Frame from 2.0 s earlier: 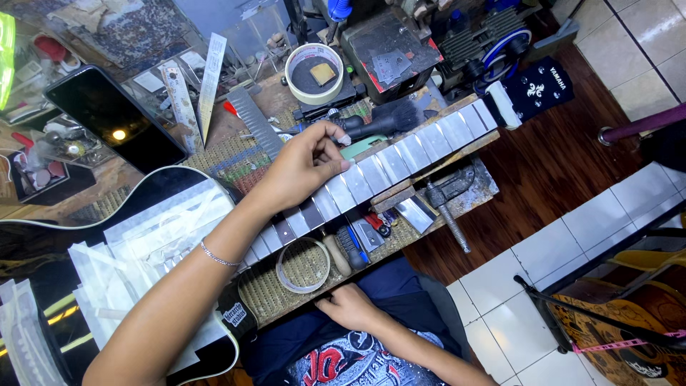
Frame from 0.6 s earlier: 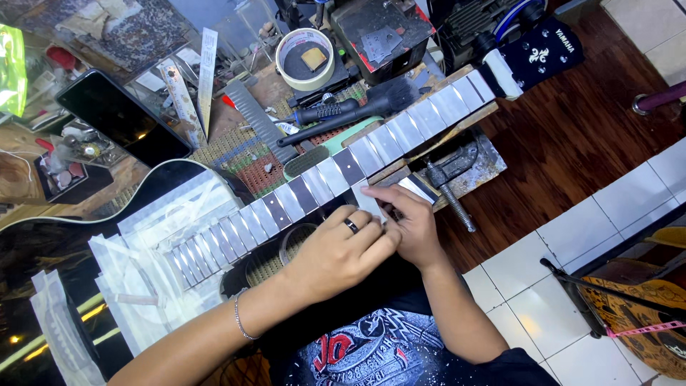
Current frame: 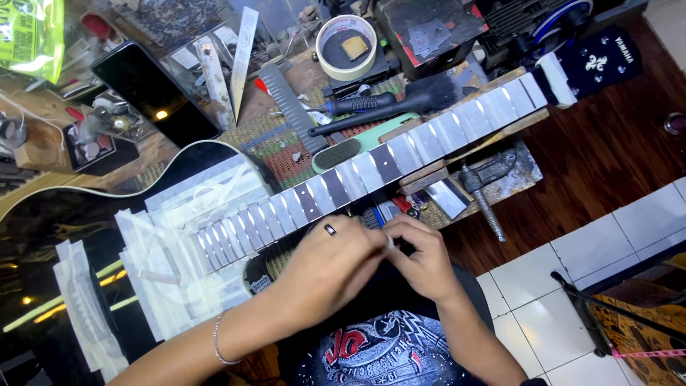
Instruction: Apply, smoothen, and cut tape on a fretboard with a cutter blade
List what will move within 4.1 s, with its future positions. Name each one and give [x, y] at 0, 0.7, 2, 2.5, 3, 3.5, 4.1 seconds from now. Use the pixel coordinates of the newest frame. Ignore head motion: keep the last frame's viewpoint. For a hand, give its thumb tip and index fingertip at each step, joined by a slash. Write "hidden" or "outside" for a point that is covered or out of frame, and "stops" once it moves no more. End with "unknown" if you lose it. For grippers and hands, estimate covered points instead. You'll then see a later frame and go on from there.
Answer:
strip of masking tape: [387, 242] [311, 201] stops
left hand: [377, 255]/[387, 241] [293, 180]/[285, 162] [299, 178]/[285, 150] [300, 181]/[290, 149] [302, 178]/[290, 150] [302, 179]/[291, 152] [302, 179]/[295, 157]
right hand: [374, 243]/[377, 243] [322, 219]/[320, 227] stops

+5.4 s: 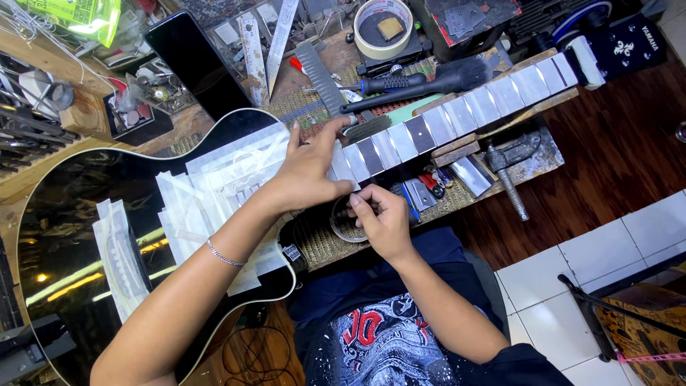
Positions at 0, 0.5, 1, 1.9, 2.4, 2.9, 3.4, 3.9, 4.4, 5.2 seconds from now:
small metal cutter blade: hidden hidden hidden hidden hidden hidden hidden [419, 194] [419, 194] [429, 206]
left hand: [352, 187]/[350, 120] [337, 149]/[340, 124] [324, 142]/[333, 130] [323, 137]/[334, 131] [324, 137]/[336, 130] [325, 137]/[336, 131] [326, 137]/[336, 131] [336, 153]/[341, 128] [334, 152]/[340, 128] [329, 142]/[337, 129]
right hand: [353, 195]/[353, 208] [355, 166]/[350, 138] [339, 159]/[360, 153] [348, 197]/[354, 154] [350, 193]/[352, 151] [346, 177]/[349, 145] [342, 169]/[346, 150] [428, 204]/[433, 196] [424, 204]/[433, 198] [432, 215]/[439, 215]

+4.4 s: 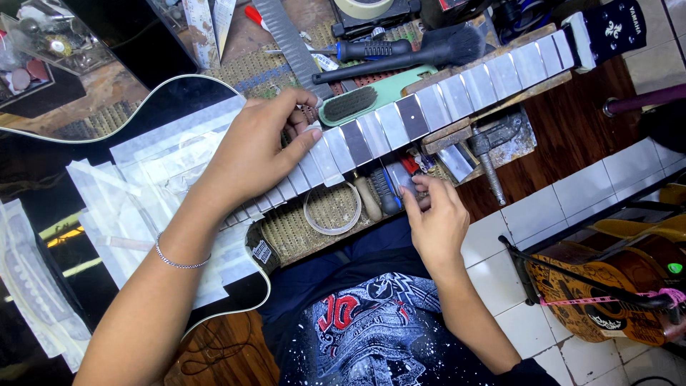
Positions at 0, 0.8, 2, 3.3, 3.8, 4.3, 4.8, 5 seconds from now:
small metal cutter blade: [402, 179] [410, 191] [313, 138] [318, 155] [330, 179] [328, 213] [339, 208] [344, 203]
small crumpled wad of tape scraps: hidden hidden [307, 89] [308, 93] [310, 95] [349, 134] [350, 136] [320, 95]
left hand: [312, 135]/[318, 106] [305, 122]/[314, 107] [301, 121]/[305, 94] [297, 115]/[305, 99] [299, 116]/[307, 101] [327, 181]/[347, 139] [330, 167]/[351, 138] [310, 120]/[317, 102]
right hand: [405, 189]/[415, 182] [412, 200]/[418, 199] [325, 154]/[321, 130] [332, 170]/[324, 150] [345, 195]/[336, 174] [339, 224]/[329, 209] [351, 219]/[343, 200] [357, 215]/[355, 186]

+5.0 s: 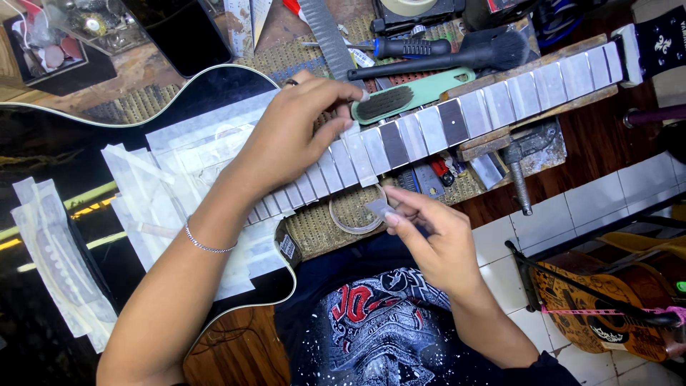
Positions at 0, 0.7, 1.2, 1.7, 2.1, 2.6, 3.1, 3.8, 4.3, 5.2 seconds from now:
small metal cutter blade: [378, 207] [366, 137] [375, 110] [372, 115] [360, 107] [380, 142] [356, 137] [355, 141] [361, 160] [369, 190]
small crumpled wad of tape scraps: [363, 95] [338, 72] [338, 81] [341, 79] [342, 81] [344, 82] [344, 82] hidden hidden hidden
left hand: [350, 120]/[360, 102] [304, 101]/[332, 80] [318, 90]/[331, 84] [321, 91]/[337, 84] [324, 91]/[338, 84] [324, 90]/[341, 85] [320, 93]/[340, 85] [323, 93]/[341, 86] [323, 93]/[343, 85] [321, 87]/[336, 64]
right hand: [389, 219]/[388, 190] [375, 156]/[373, 141] [365, 155]/[368, 114] [363, 136]/[372, 107] [360, 136]/[363, 101] [382, 163]/[372, 146] [362, 150]/[360, 139] [361, 151]/[358, 138] [356, 142]/[354, 143] [374, 204]/[374, 199]

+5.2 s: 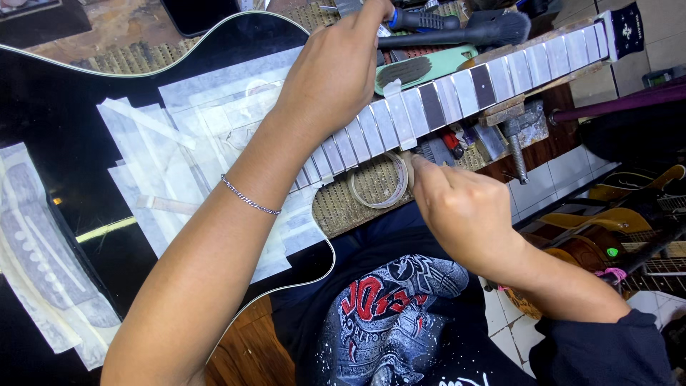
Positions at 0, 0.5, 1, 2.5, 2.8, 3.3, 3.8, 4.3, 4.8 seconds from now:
small metal cutter blade: [411, 153] [423, 140] [419, 141] [433, 160] stops
small crumpled wad of tape scraps: hidden hidden hidden [462, 123] [439, 90] [397, 33] [385, 11] [422, 54] [403, 9]
left hand: [365, 44]/[386, 18] [385, 51]/[414, 30] [386, 51]/[411, 33] [416, 137]/[458, 120] [409, 108]/[433, 94] [369, 54]/[391, 37] [363, 38]/[380, 14] [406, 84]/[418, 57] [378, 22]/[396, 16]
right hand: [416, 167]/[415, 163] [432, 153]/[432, 142] [424, 155]/[427, 143] [442, 168]/[440, 155] [439, 167]/[437, 156] stops

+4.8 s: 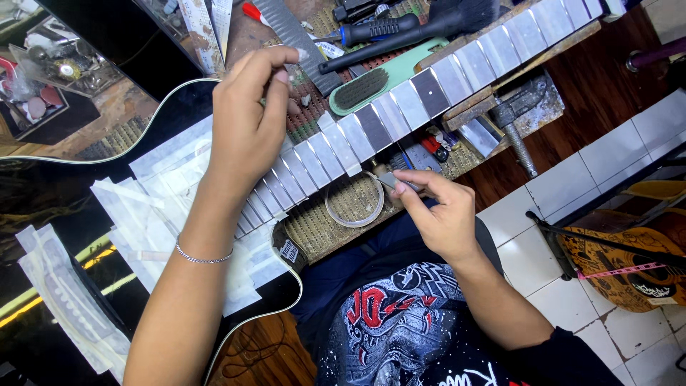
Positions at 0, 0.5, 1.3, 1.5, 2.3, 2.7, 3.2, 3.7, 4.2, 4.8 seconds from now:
small metal cutter blade: [390, 179] [396, 179] [398, 176] [392, 176] [403, 177] [409, 178] [410, 188] [412, 199] [457, 152] [450, 155]
small crumpled wad of tape scraps: [302, 55] [328, 73] [313, 63] [309, 61] [267, 128] [297, 148] [326, 168] [355, 187] [306, 48] hidden
left hand: [279, 75]/[299, 61] [309, 99]/[327, 80] [314, 108]/[312, 72] [313, 105]/[309, 68] [260, 102]/[277, 135] [346, 172]/[320, 138] [364, 170]/[338, 151] [391, 208]/[364, 187] [312, 92]/[306, 50] [310, 82]/[310, 63]
right hand: [399, 186]/[395, 175] [406, 184]/[403, 172] [408, 182]/[405, 171] [403, 183]/[400, 172] [414, 181]/[409, 172] [420, 182]/[415, 170] [420, 190]/[414, 177] [424, 199]/[420, 187] [463, 155]/[465, 139] [458, 160]/[457, 151]

